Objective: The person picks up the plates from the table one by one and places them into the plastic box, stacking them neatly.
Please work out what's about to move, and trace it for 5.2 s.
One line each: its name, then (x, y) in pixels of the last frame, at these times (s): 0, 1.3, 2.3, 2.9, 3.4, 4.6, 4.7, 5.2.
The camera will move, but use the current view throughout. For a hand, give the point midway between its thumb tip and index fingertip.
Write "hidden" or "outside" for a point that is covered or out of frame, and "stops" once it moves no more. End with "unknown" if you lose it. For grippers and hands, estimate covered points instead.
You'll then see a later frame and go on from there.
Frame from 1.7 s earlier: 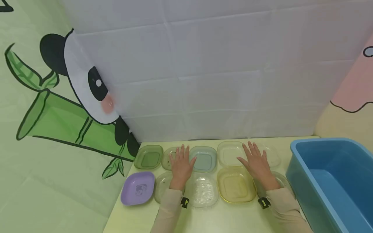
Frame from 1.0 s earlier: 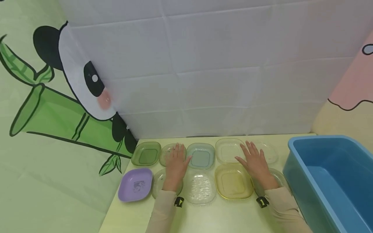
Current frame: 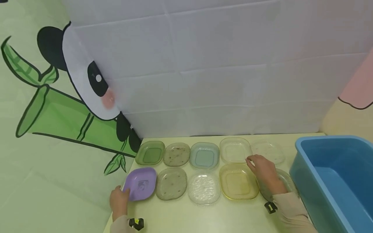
purple plastic plate: (140, 184) (140, 179) (167, 170) (186, 164) (201, 161) (230, 166) (229, 167) (226, 166)
left hand: (119, 187) (120, 191) (148, 180) (170, 174) (183, 170) (210, 172) (209, 173) (207, 173)
right hand: (241, 160) (244, 165) (246, 167) (246, 168) (247, 169) (250, 166) (246, 167) (238, 170)

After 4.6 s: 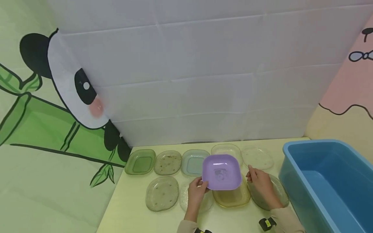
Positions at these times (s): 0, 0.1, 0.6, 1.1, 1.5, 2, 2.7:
purple plastic plate: (221, 172) (221, 173) (217, 172) (219, 170) (228, 155) (233, 135) (266, 123)
left hand: (201, 179) (201, 180) (199, 180) (199, 176) (191, 176) (190, 179) (190, 180)
right hand: (241, 171) (238, 173) (229, 176) (233, 174) (243, 160) (250, 140) (281, 134)

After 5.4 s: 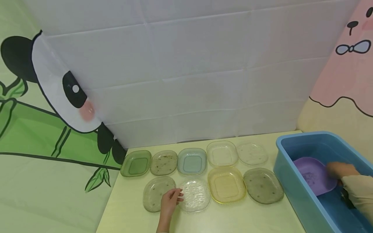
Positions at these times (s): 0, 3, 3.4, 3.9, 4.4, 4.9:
left hand: (175, 189) (168, 191) (167, 189) (167, 188) (170, 184) (169, 184)

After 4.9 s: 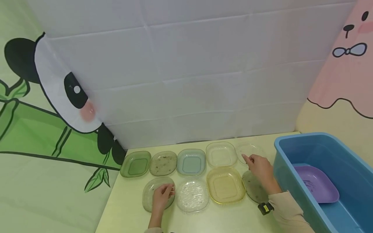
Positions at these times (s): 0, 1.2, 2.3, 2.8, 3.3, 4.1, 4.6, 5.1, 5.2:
smoky gray transparent plate: (157, 192) (157, 192) (157, 192) (159, 193) (156, 193) (169, 187) (189, 179) (206, 175) (208, 175)
left hand: (168, 184) (134, 187) (138, 199) (138, 199) (135, 198) (148, 192) (168, 184) (184, 180) (186, 179)
right hand: (239, 160) (248, 179) (249, 182) stops

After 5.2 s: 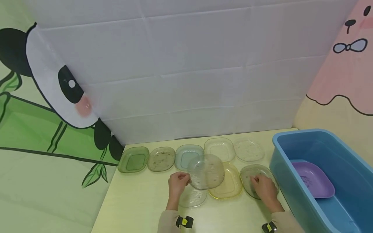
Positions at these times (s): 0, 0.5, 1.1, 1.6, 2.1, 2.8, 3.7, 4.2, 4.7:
smoky gray transparent plate: (206, 172) (218, 173) (220, 176) (220, 175) (222, 165) (222, 138) (226, 122) (239, 115) (267, 115)
left hand: (185, 175) (195, 176) (198, 179) (198, 178) (192, 177) (185, 179) (180, 182) stops
right hand: (247, 180) (246, 177) (232, 177) (232, 178) (234, 168) (235, 141) (241, 126) (254, 119) (281, 119)

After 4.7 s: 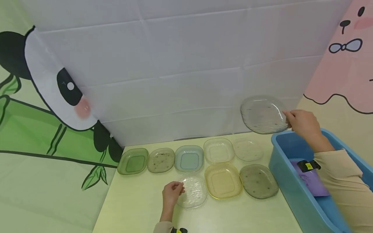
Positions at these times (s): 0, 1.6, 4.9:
smoky gray transparent plate: (265, 115) hidden (310, 177)
left hand: (178, 184) (175, 186) (171, 189)

